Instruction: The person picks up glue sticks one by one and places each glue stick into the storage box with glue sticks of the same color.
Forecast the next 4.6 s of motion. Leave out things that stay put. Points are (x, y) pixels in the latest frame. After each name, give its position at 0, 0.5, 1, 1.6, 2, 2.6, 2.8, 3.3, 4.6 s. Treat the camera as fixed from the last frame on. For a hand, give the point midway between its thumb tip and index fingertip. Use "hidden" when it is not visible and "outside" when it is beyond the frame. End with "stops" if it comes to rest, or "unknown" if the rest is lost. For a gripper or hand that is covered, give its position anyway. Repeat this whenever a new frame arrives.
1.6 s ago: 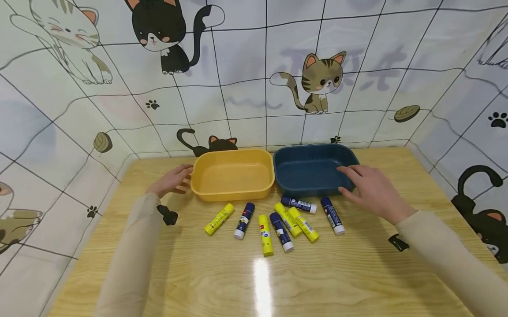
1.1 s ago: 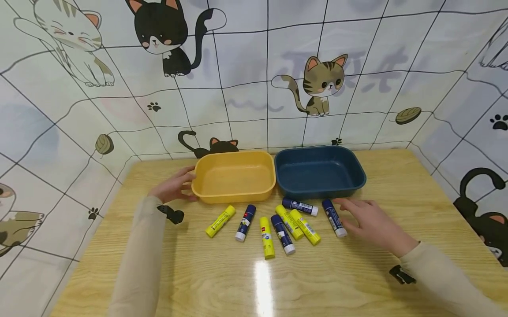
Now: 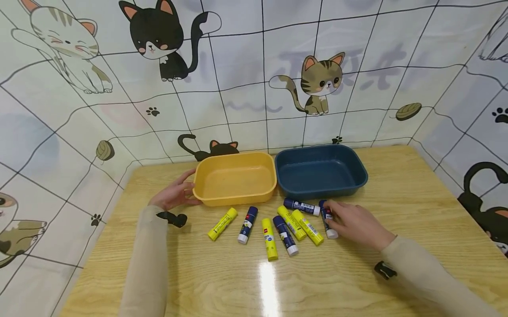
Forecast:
dark blue glue stick: (328, 219) (326, 219) (326, 221) (327, 224) (321, 221) (297, 203) (288, 197) (263, 182) (256, 180)
right hand: (329, 215) (325, 212) (327, 216) (327, 216) (320, 213) (295, 195) (285, 190) (261, 175) (256, 176)

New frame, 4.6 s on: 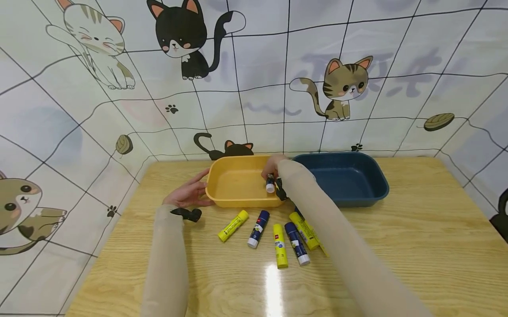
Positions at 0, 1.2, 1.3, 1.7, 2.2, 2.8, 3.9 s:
dark blue glue stick: (270, 183) (238, 180) stops
right hand: (270, 179) (286, 213) (295, 217) (326, 225) (331, 223) (322, 220) (324, 223)

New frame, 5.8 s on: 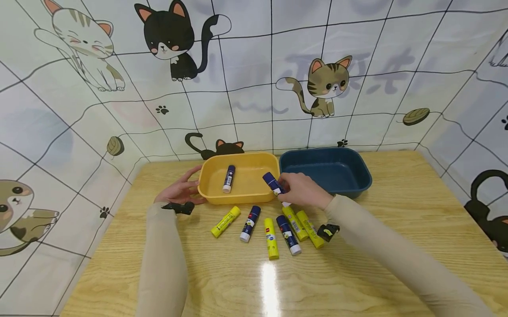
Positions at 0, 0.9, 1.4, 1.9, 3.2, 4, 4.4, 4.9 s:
dark blue glue stick: (276, 188) (257, 177) (257, 177) (269, 174) stops
right hand: (282, 193) (259, 179) (260, 180) (259, 178) (267, 185) (283, 214) (304, 221) (312, 226)

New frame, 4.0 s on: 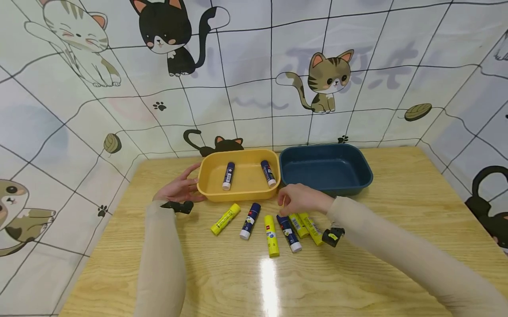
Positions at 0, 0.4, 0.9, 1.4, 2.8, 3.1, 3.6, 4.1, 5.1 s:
yellow glue stick: (311, 228) (311, 228) (311, 228) (310, 223) (310, 200) (309, 196) (306, 184) (306, 174) (309, 169)
right hand: (283, 212) (305, 219) (312, 224) (310, 224) (311, 200) (311, 194) (308, 183) (307, 172) (310, 168)

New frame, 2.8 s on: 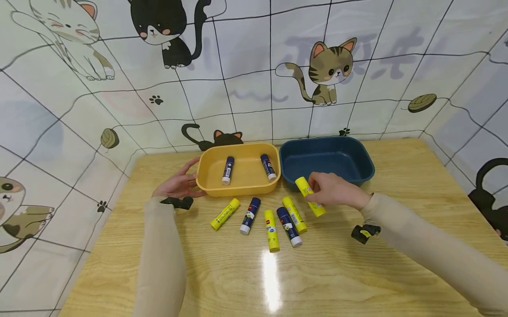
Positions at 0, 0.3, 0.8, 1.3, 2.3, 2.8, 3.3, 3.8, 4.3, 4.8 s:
yellow glue stick: (310, 196) (310, 191) (307, 179) (307, 169) (310, 164) (305, 169) (290, 170) stops
right hand: (312, 195) (312, 190) (309, 178) (308, 167) (311, 162) (308, 167) (303, 165) (298, 175) (298, 187) (299, 209)

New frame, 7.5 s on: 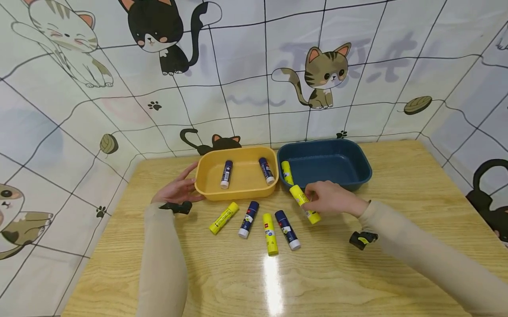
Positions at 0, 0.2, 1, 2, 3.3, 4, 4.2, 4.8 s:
yellow glue stick: (305, 204) (308, 197) (311, 174) (303, 173) (295, 172) stops
right hand: (308, 205) (311, 199) (314, 175) (306, 174) (298, 178) (291, 188) (288, 200) (285, 221)

